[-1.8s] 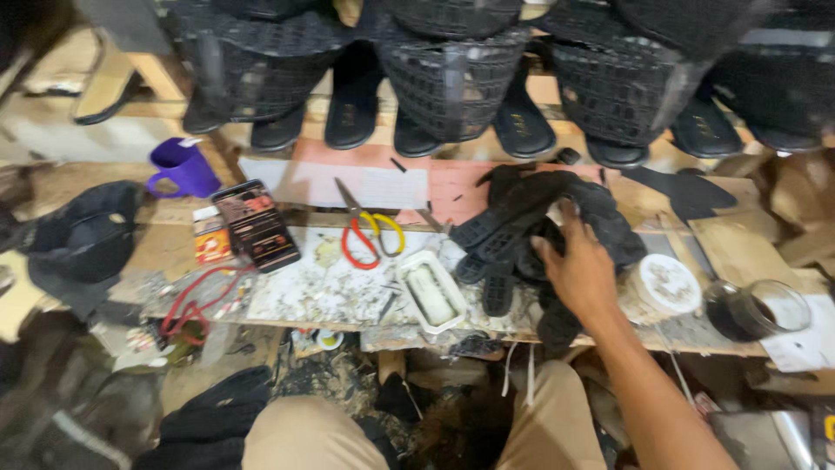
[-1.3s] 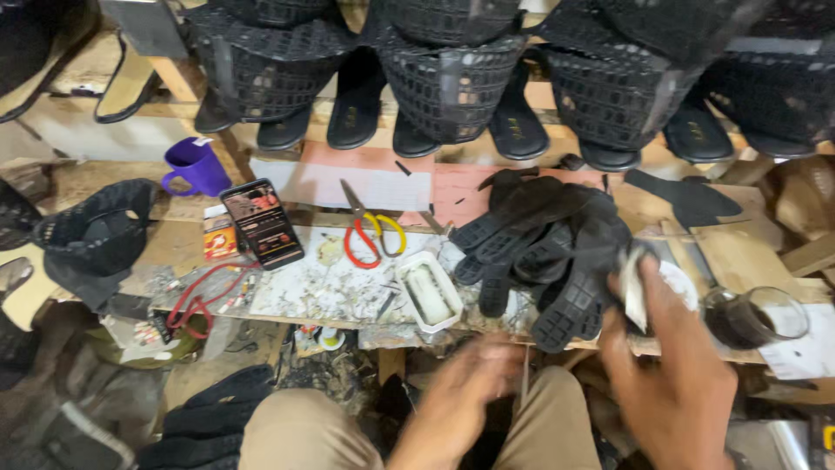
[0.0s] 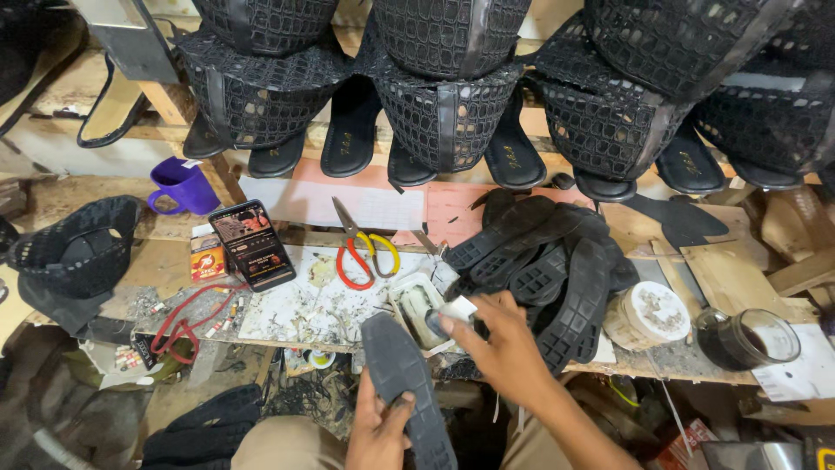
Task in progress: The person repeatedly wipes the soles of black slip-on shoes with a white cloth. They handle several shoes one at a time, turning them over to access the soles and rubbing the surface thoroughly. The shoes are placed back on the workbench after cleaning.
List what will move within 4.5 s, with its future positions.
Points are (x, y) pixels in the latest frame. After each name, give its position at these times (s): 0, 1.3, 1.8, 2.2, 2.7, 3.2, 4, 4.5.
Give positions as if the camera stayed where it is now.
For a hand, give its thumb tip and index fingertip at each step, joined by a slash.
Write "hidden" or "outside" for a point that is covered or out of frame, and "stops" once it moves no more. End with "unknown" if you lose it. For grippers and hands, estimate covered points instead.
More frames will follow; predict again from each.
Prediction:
white cloth swab: (451, 315) (448, 371) (463, 343) (446, 383) (471, 340) (450, 388) (432, 459) outside
black rubber shoe sole: (407, 392) (437, 413) (439, 407) (434, 404) (438, 399) (433, 390) (409, 381) (398, 381)
left hand: (410, 398)/(385, 353) (439, 422)/(417, 354) (436, 424)/(411, 354) (433, 425)/(409, 355) (394, 403)/(424, 358) (371, 383)/(438, 373) (349, 353)/(408, 340) (346, 350)/(404, 330)
right hand: (444, 329)/(442, 314) (460, 381)/(453, 349) (466, 372)/(459, 340) (462, 394)/(447, 367) (465, 357)/(461, 335) (457, 405)/(444, 382) outside/(426, 457) outside

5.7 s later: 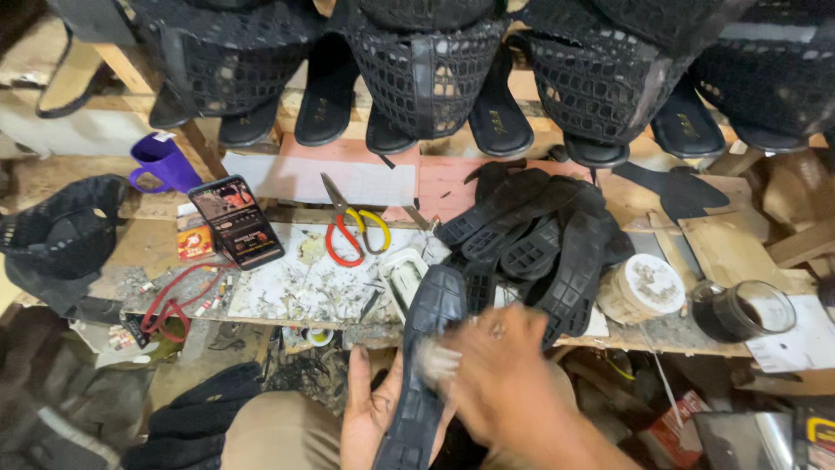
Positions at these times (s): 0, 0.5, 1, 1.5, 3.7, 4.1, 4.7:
white cloth swab: (437, 360) (443, 363) (428, 427) (478, 384) (567, 277) (627, 272) (466, 295)
black rubber shoe sole: (423, 372) (411, 373) (405, 373) (390, 377) (74, 462) hidden hidden
black rubber shoe sole: (571, 274) (571, 274) (571, 274) (571, 274) (563, 269) (580, 294) (368, 391)
left hand: (350, 347)/(421, 326) (340, 346)/(408, 319) (335, 350)/(398, 320) (374, 369)/(380, 333) (32, 469)/(28, 441) (116, 432)/(80, 419) (374, 381)/(355, 345)
right hand: (444, 391)/(432, 365) (439, 418)/(447, 407) (434, 436)/(419, 404) (475, 405)/(472, 382) (529, 312)/(583, 265) (564, 321)/(636, 265) (462, 316)/(458, 292)

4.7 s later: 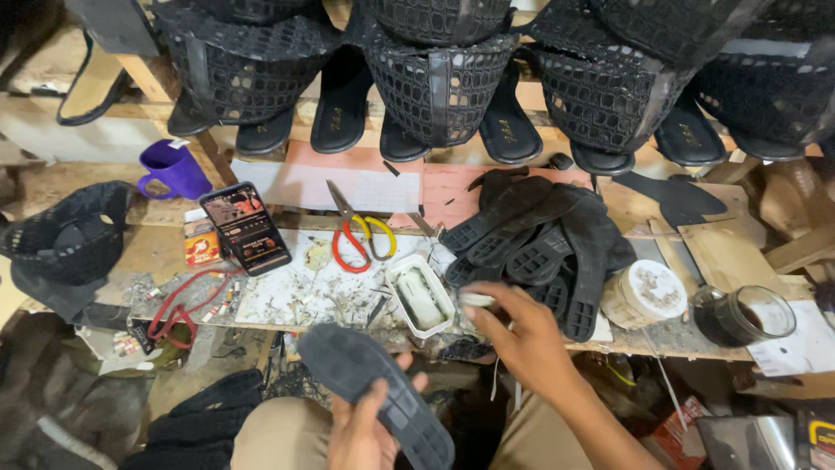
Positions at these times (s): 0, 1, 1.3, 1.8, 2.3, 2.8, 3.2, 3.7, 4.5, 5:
white cloth swab: (475, 299) (426, 341) (421, 364) (455, 336) (440, 352) (444, 369) (465, 335) (464, 332) (433, 406) (415, 467)
black rubber shoe sole: (378, 394) (424, 379) (424, 382) (430, 394) (432, 399) (427, 392) (439, 387) (441, 391) (422, 372) (405, 363)
left hand: (383, 385)/(363, 350) (425, 388)/(394, 330) (423, 393)/(385, 328) (428, 406)/(408, 341) (433, 414)/(414, 348) (426, 416)/(412, 349) (404, 421)/(423, 351) (367, 389)/(443, 370) (345, 363)/(425, 341) (334, 342)/(406, 327)
right hand: (471, 320)/(467, 297) (431, 361)/(429, 330) (431, 375)/(427, 348) (451, 353)/(453, 328) (459, 379)/(442, 342) (458, 387)/(436, 352) (462, 356)/(458, 329) (466, 348)/(462, 321) (432, 436)/(429, 404) outside/(414, 449)

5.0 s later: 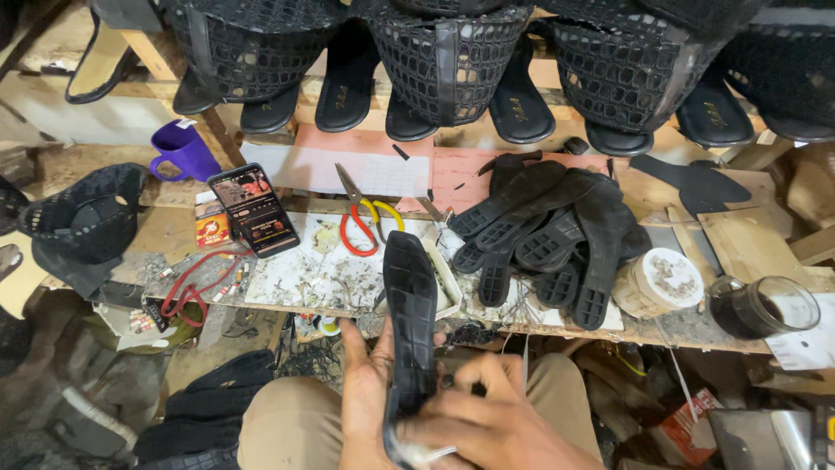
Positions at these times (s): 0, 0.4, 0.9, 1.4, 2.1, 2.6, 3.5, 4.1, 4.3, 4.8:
white cloth swab: (417, 448) (427, 429) (443, 418) (451, 421) (431, 388) (469, 371) (505, 352) (528, 301) (545, 282) (610, 275)
black rubber shoe sole: (410, 346) (401, 349) (400, 348) (418, 354) (431, 361) (425, 366) (390, 363) (464, 378) (497, 378) (497, 359)
left hand: (340, 324)/(412, 311) (341, 324)/(405, 306) (328, 325)/(404, 290) (342, 339)/(429, 309) (357, 341)/(436, 319) (403, 364)/(419, 316) (360, 337)/(366, 303) (457, 384)/(439, 334) (458, 400)/(476, 367) (462, 393)/(456, 351)
right hand: (442, 458)/(417, 430) (453, 455)/(419, 441) (466, 460)/(446, 425) (456, 416)/(445, 378) (448, 397)/(432, 369) (469, 390)/(467, 363) (508, 381)/(504, 344) (543, 332)/(506, 299) (584, 313)/(529, 281) (535, 336)/(584, 271)

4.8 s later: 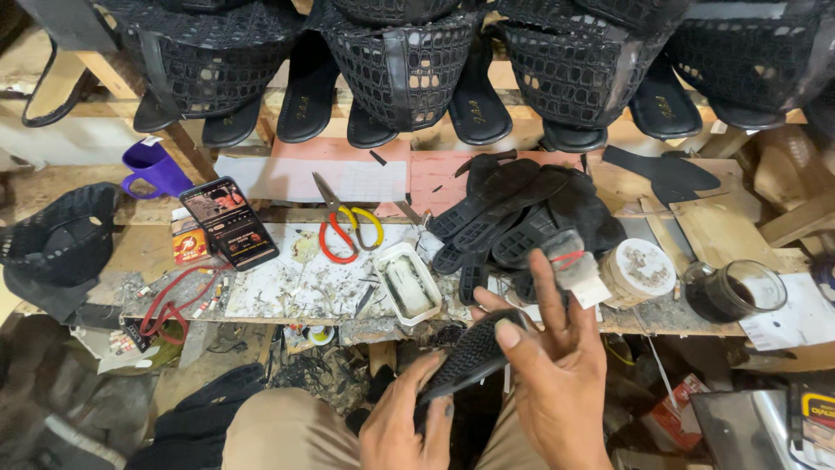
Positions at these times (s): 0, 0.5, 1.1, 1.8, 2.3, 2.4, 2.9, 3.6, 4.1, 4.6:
white cloth swab: (574, 268) (586, 248) (507, 278) (579, 296) (524, 286) (526, 283) (545, 289) (539, 299) (526, 308) (514, 317)
black rubber shoe sole: (472, 356) (477, 356) (446, 390) (440, 343) (455, 340) (456, 342) (432, 366) (411, 359) (382, 344) (377, 329)
left hand: (441, 393)/(433, 351) (457, 409)/(452, 355) (447, 406)/(446, 370) (410, 380)/(402, 345) (432, 386)/(428, 354) (437, 388)/(432, 354) (398, 360)/(422, 331) (397, 378)/(402, 342) (371, 356)/(354, 296) (417, 355)/(351, 302)
right hand: (506, 332)/(551, 265) (533, 293)/(568, 248) (453, 331)/(504, 270) (495, 350)/(582, 281) (460, 364)/(523, 277) (471, 351)/(527, 270) (505, 347)/(542, 281) (514, 348)/(533, 296) (505, 357)/(525, 303) (496, 367)/(510, 313)

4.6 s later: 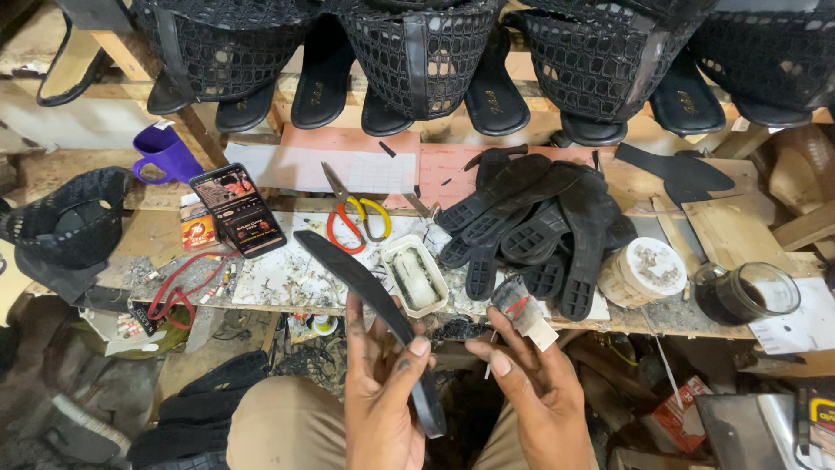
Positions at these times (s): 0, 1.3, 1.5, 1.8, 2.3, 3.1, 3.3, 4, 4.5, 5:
white cloth swab: (522, 312) (525, 297) (501, 301) (459, 305) (558, 248) (590, 314) (517, 322) (426, 264) (416, 303) (438, 323)
black rubber shoe sole: (385, 320) (82, 434) (131, 468) hidden hidden hidden hidden hidden hidden hidden
black rubber shoe sole: (586, 244) (586, 244) (586, 244) (586, 244) (586, 238) (517, 321) (445, 338) (391, 374) (427, 363) (420, 365)
left hand: (424, 347)/(359, 293) (111, 450)/(76, 428) outside (192, 435)/(152, 413) (494, 437)/(503, 399) (494, 330)/(521, 324) (449, 345)/(450, 313) (397, 383)/(376, 344) (426, 371)/(395, 311) (423, 373)/(390, 317)
right hand: (503, 362)/(518, 308) (504, 339)/(517, 293) (481, 345)/(496, 296) (439, 354)/(452, 299) (520, 285)/(558, 238) (544, 372)/(564, 306) (505, 371)/(519, 313) (421, 277)/(428, 260) (424, 323)/(424, 297) (433, 339)/(433, 317)

